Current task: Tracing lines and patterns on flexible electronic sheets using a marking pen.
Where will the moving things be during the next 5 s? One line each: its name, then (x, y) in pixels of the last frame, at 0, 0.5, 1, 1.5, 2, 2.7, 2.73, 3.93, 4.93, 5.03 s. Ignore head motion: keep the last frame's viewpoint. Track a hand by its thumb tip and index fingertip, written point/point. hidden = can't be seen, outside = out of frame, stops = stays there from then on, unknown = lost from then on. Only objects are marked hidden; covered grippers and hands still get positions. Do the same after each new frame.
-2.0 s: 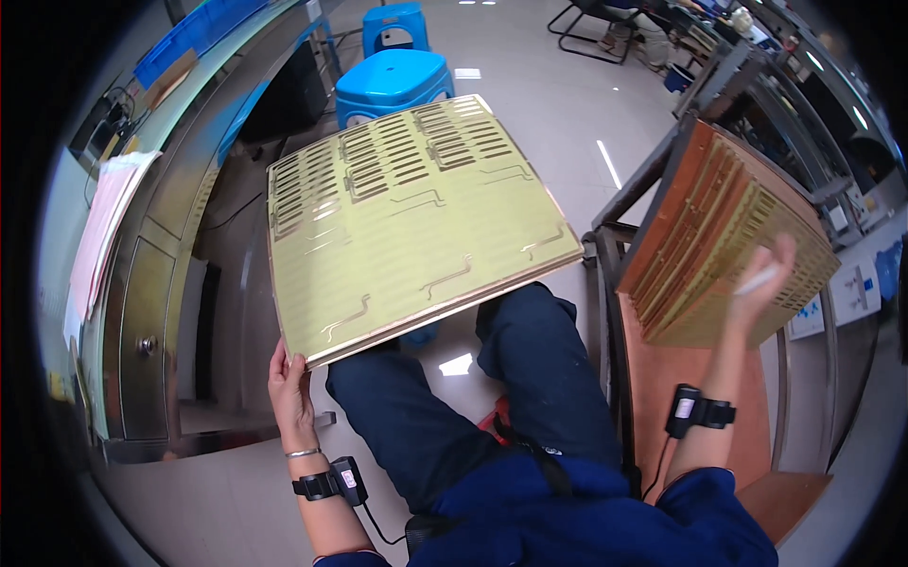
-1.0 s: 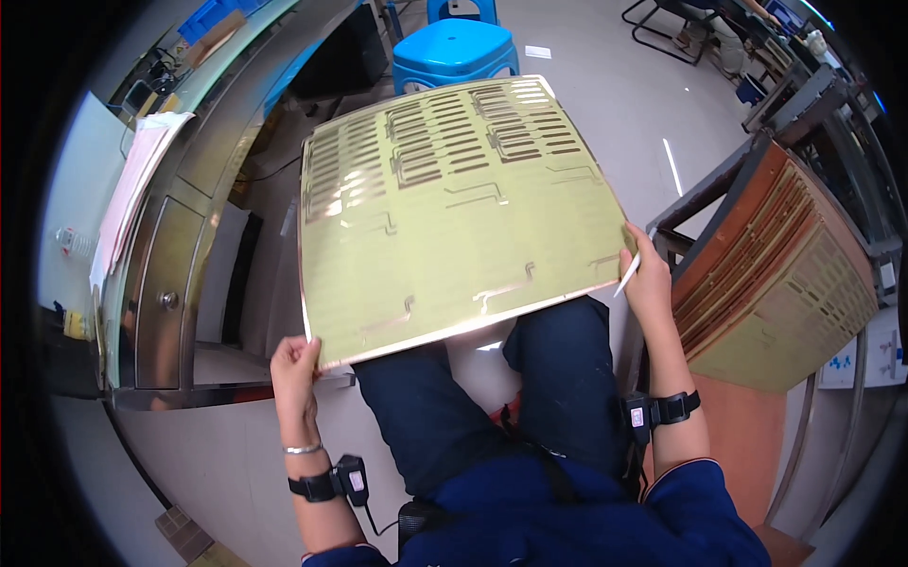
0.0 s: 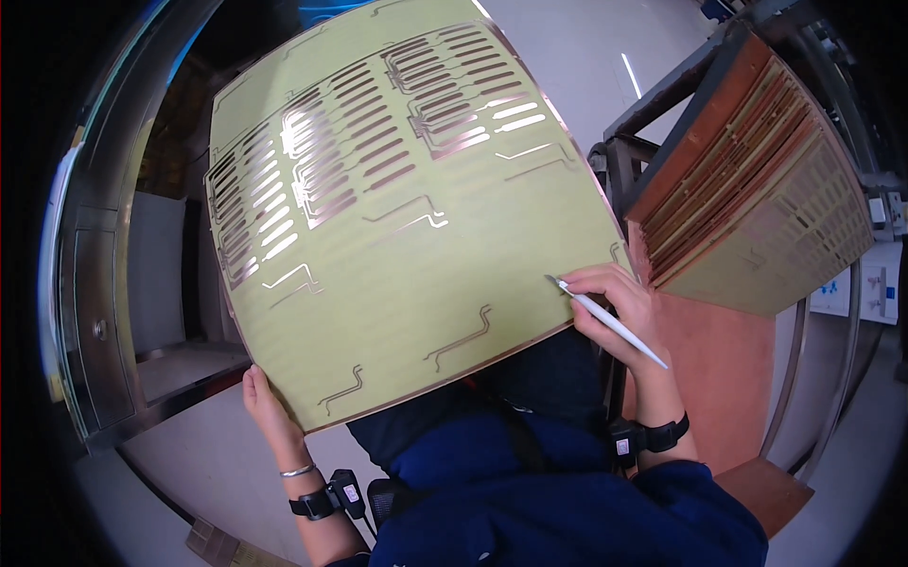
white marking pen: (611, 322) (608, 320) (609, 319) (609, 315) (610, 315) (622, 293) (622, 293) (545, 320) (550, 312) (547, 310)
right hand: (578, 304)/(576, 288) (574, 298)/(576, 284) (573, 295)/(576, 285) (573, 291)/(577, 283) (572, 293)/(578, 284) (576, 286)/(583, 279) (575, 287)/(583, 280) (515, 301)/(515, 291) (517, 292)/(519, 284) (516, 289)/(517, 282)

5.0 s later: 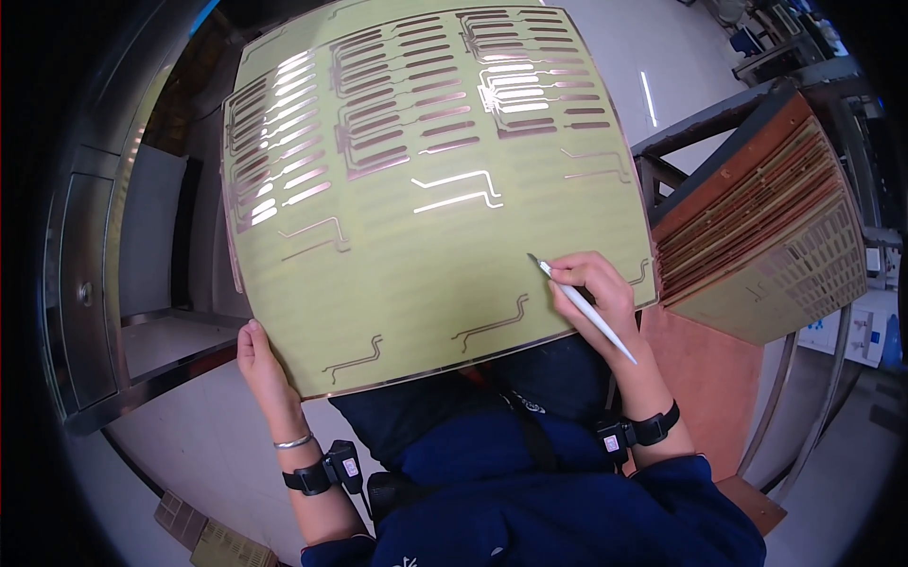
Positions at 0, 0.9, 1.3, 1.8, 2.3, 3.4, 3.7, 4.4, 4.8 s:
green circuit sheet with copper traces: (433, 179) (436, 181) (431, 182) (423, 183) (421, 181) (398, 184) (396, 188) (371, 206) (367, 219)
white marking pen: (585, 308) (583, 277) (526, 324) (525, 322) (547, 334) (482, 340) (467, 325) (484, 315) (422, 334)
left hand: (251, 321)/(268, 324) (253, 320)/(270, 328) (255, 320)/(274, 326) (260, 319)/(277, 321) (263, 317)/(279, 322) (267, 317)/(283, 316) (269, 317)/(284, 318) (260, 340)/(299, 330) (296, 356)/(328, 347)
right hand: (555, 282)/(561, 276) (548, 252)/(552, 245) (492, 305)/(491, 295) (488, 310)/(485, 301) (508, 322)/(505, 314) (442, 329)/(438, 322) (428, 309)/(426, 304) (448, 299)/(444, 294) (391, 326)/(382, 320)

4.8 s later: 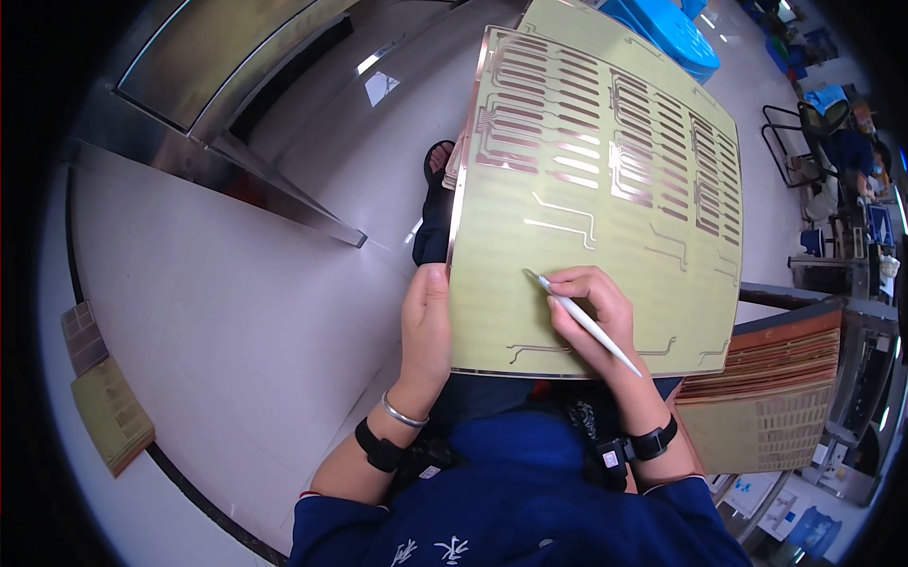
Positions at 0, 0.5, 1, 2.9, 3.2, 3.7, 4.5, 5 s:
white marking pen: (586, 323) (578, 321) (568, 322) (655, 322) (654, 324) (656, 322) (672, 306) (672, 311)
left hand: (432, 268)/(462, 280) (453, 274)/(465, 285) unknown
right hand: (554, 302)/(557, 292) (546, 296)/(550, 291) (532, 300)/(538, 291) (635, 299)/(642, 288) (635, 300)/(642, 291) (636, 298)/(642, 290) (635, 284)/(643, 284) (634, 284)/(645, 286)

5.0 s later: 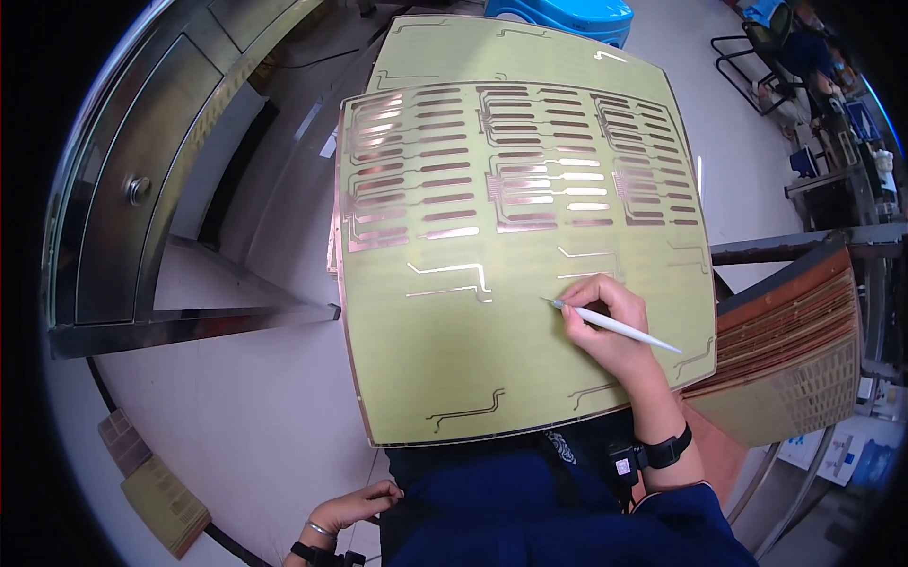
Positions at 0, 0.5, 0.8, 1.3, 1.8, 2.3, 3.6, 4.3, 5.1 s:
green circuit sheet with copper traces: (532, 248) (532, 248) (525, 248) (526, 247) (526, 247) (527, 247) (549, 247) (549, 260) (548, 242)
white marking pen: (616, 326) (616, 319) (605, 313) (606, 312) (589, 324) (612, 302) (725, 406) (716, 405) (686, 387)
left hand: (396, 500)/(400, 500) (349, 396)/(363, 405) (332, 318)/(356, 329) (347, 310)/(361, 320) (348, 311)/(363, 317) (346, 308)/(360, 318) (326, 339)/(349, 337) (320, 343)/(341, 346) (321, 351)/(345, 353)
right hand: (563, 307)/(576, 307) (563, 303)/(572, 301) (551, 297)/(561, 295) (553, 295)/(564, 296) (541, 312)/(547, 311) (599, 258)/(596, 229) (718, 369)/(713, 352) (716, 367)/(716, 344) (677, 345)/(676, 333)

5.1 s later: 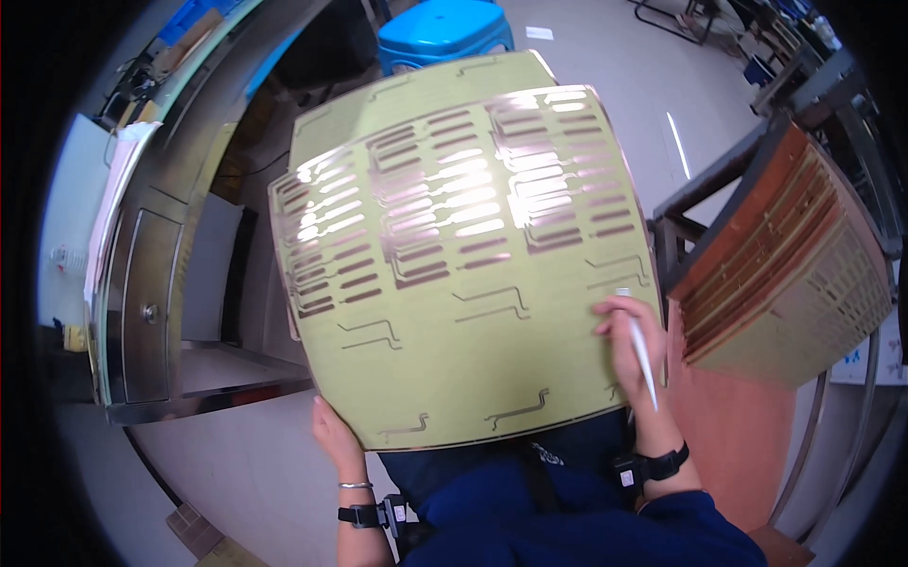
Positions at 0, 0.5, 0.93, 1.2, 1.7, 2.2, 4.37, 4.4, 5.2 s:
green circuit sheet with copper traces: (468, 258) (472, 265) (472, 285) (474, 292) (471, 293) (472, 291) (435, 207) (431, 218) (443, 299)
white marking pen: (641, 354) (698, 269) (542, 258) (538, 256) (537, 254) (536, 249) (703, 352) (713, 350) (525, 296)
left hand: (316, 398)/(340, 397) (317, 400)/(339, 394) (325, 404)/(347, 403) (326, 410)/(349, 413) (326, 409)/(348, 414) (326, 410)/(348, 415) (341, 347)/(349, 311) (336, 348)/(344, 313) (324, 374)/(348, 369)
right hand: (616, 314)/(612, 302) (681, 232)/(672, 215) (515, 240)/(508, 222) (510, 242)/(507, 225) (508, 238)/(507, 224) (509, 232)/(508, 219) (691, 301)/(674, 277) (699, 302)/(682, 281) (492, 276)/(486, 254)

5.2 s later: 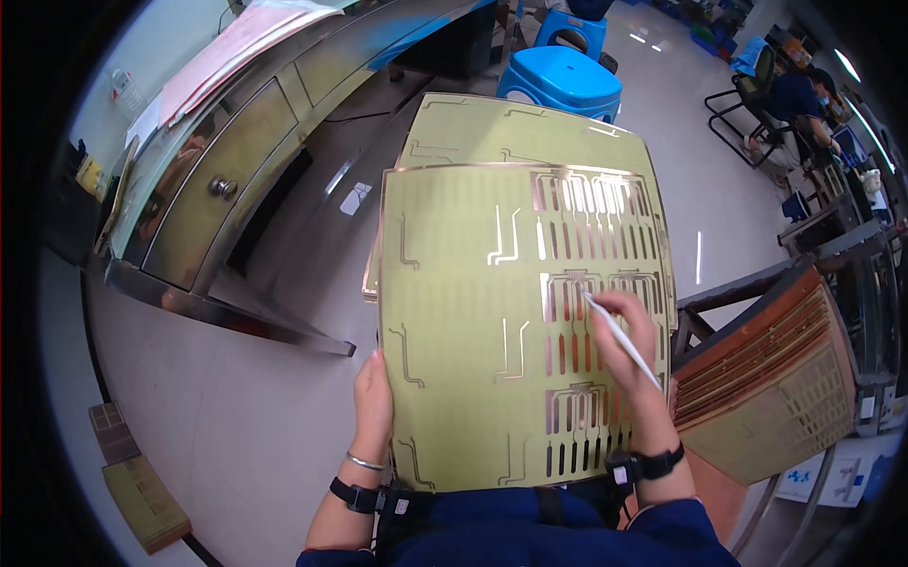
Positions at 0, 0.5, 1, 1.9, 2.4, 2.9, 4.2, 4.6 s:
green circuit sheet with copper traces: (525, 323) (526, 308) (526, 304) (522, 307) (534, 309) (542, 307) (533, 279) (535, 280)
white marking pen: (623, 340) (566, 286) (565, 281) (675, 344) (678, 413) (691, 415) (597, 447) (600, 449)
left hand: (376, 353)/(398, 356) (387, 386)/(394, 410) (386, 388)/(394, 413) (380, 406)/(390, 426) (371, 383)/(394, 388) (364, 355)/(390, 360) (368, 328)/(384, 338) (369, 329)/(385, 338)
right hand: (602, 317)/(602, 298) (540, 270)/(540, 258) (539, 266)/(540, 254) (659, 306)/(654, 293) (670, 391)/(674, 380) (680, 388)/(680, 375) (581, 430)/(586, 418) (579, 430)/(585, 421)

